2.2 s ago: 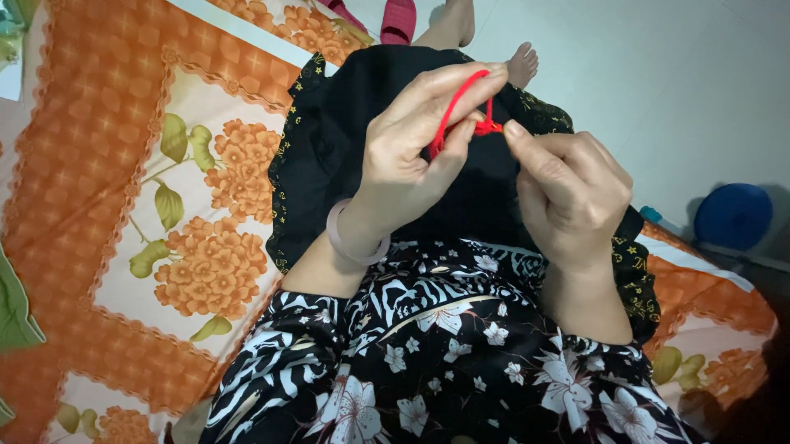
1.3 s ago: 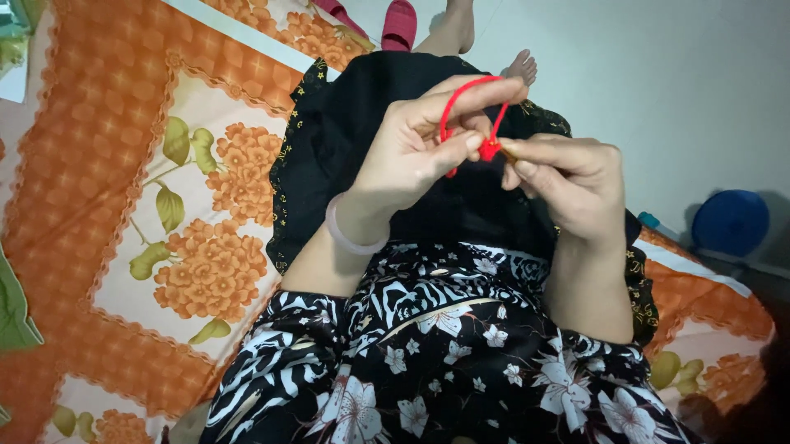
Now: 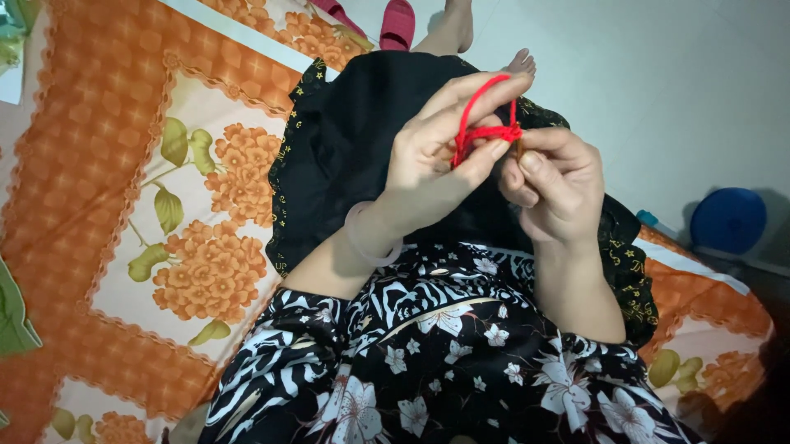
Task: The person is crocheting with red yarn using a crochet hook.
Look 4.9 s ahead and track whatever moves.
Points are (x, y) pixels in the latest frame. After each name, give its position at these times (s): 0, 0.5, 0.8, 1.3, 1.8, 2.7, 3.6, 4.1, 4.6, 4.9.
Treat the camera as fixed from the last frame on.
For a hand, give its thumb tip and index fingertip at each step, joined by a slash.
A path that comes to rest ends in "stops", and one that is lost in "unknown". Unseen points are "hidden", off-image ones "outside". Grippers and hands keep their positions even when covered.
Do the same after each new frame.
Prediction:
red yarn crochet piece: (499, 133) (500, 137) (508, 143) (501, 134) (498, 137) (491, 129) (476, 121) (472, 121) stops
gold crochet hook: (518, 147) (518, 148) (528, 144) (517, 143) (515, 144) (505, 144) (500, 145) (499, 147) (497, 132) (495, 130)
left hand: (503, 137)/(520, 90) (505, 132)/(513, 91) (513, 144)/(514, 106) (503, 136)/(502, 79) (500, 141)/(509, 80) (490, 130)/(500, 106) (485, 126)/(494, 87) (479, 125)/(485, 83) (479, 129)/(486, 83) (478, 124)/(482, 76)
right hand: (528, 158)/(521, 137) (523, 158)/(522, 131) (534, 160)/(531, 139) (525, 156)/(522, 126) (523, 158)/(508, 123) (512, 154)/(505, 121) (506, 158)/(498, 112) (507, 165)/(502, 122) (512, 158)/(504, 135) (512, 155)/(502, 135)

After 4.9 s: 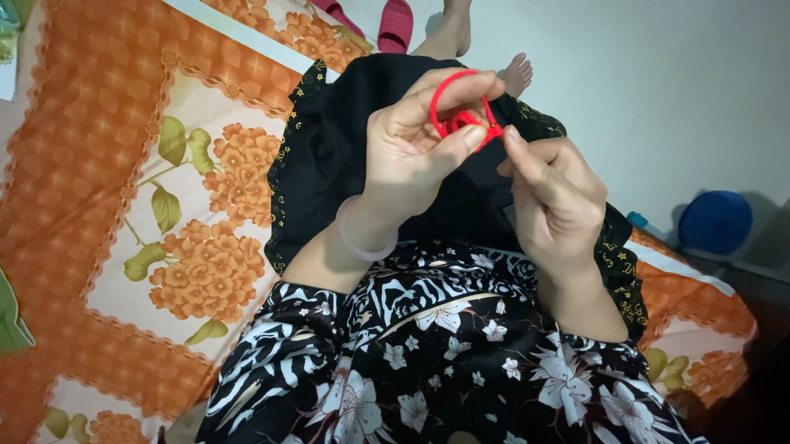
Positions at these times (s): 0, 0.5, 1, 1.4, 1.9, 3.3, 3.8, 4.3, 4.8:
red yarn crochet piece: (475, 123) (483, 120) (479, 122) (477, 124) (483, 129) (486, 137) (493, 155) (502, 146) (492, 138)
gold crochet hook: (500, 134) (505, 127) (503, 129) (501, 133) (503, 137) (507, 144) (506, 140) (517, 140) (515, 139)
left hand: (485, 129)/(490, 83) (496, 130)/(497, 73) (492, 131)/(493, 78) (488, 131)/(490, 73) (489, 143)/(489, 47) (498, 145)/(476, 54) (495, 129)/(457, 27) (509, 149)/(475, 24) (503, 138)/(461, 48)
right hand: (516, 158)/(508, 139) (526, 151)/(515, 131) (523, 153)/(513, 133) (533, 155)/(509, 136) (521, 159)/(516, 127) (516, 163)/(509, 128) (512, 165)/(510, 132) (524, 166)/(523, 134) (522, 157)/(520, 120)

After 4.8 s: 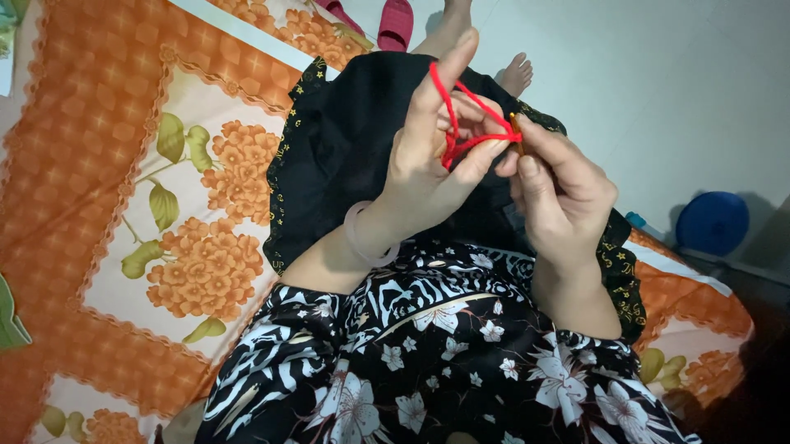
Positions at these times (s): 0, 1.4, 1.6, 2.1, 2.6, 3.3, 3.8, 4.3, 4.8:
red yarn crochet piece: (496, 137) (487, 123) (487, 125) (483, 128) (479, 136) (485, 118) (486, 121) stops
gold crochet hook: (518, 138) (508, 129) (507, 129) (505, 132) (502, 140) (505, 119) (508, 137) stops
left hand: (507, 137)/(466, 46) (493, 125)/(444, 14) (489, 130)/(444, 16) (484, 134)/(451, 13) (479, 141)/(478, 17) (500, 125)/(469, 3) (495, 129)/(456, 11) (500, 133)/(458, 19) (502, 134)/(456, 16)
right hand: (525, 156)/(523, 119) (523, 149)/(517, 121) (533, 144)/(519, 125) (527, 141)/(517, 129) (553, 149)/(512, 138) (540, 137)/(516, 118) (515, 148)/(511, 121) (519, 153)/(517, 121) (514, 153)/(519, 118)

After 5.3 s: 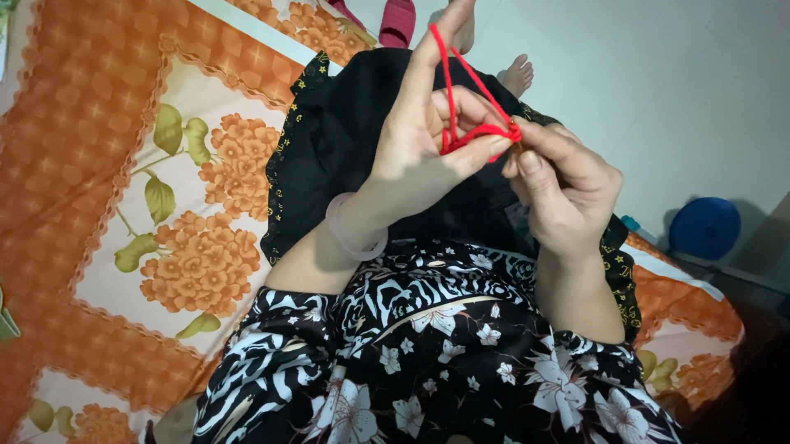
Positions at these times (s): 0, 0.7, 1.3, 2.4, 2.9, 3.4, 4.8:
left hand: (510, 138)/(460, 11) (507, 142)/(477, 9) (506, 141)/(460, 12) (502, 143)/(462, 6) (521, 148)/(478, 14) (514, 140)/(477, 17) (514, 141)/(466, 20)
right hand: (524, 154)/(520, 123) (527, 164)/(519, 127) (525, 159)/(525, 127) (527, 155)/(523, 122) (524, 150)/(533, 136) stops

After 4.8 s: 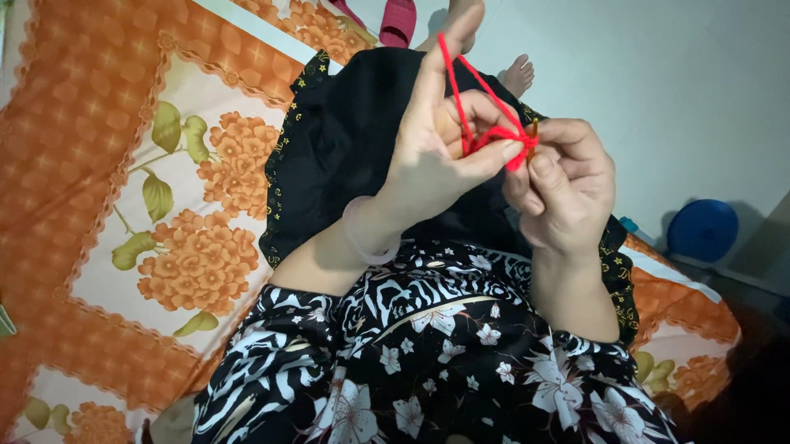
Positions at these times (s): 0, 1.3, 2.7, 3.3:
red yarn crochet piece: (511, 138) (500, 133) (494, 126) (490, 130)
gold crochet hook: (532, 138) (520, 142) stops
left hand: (517, 142)/(470, 20) (508, 137)/(484, 22) (499, 132)/(471, 15) (491, 134)/(478, 14)
right hand: (536, 159)/(537, 137) (528, 158)/(523, 126) (526, 158)/(520, 130) (523, 155)/(515, 132)

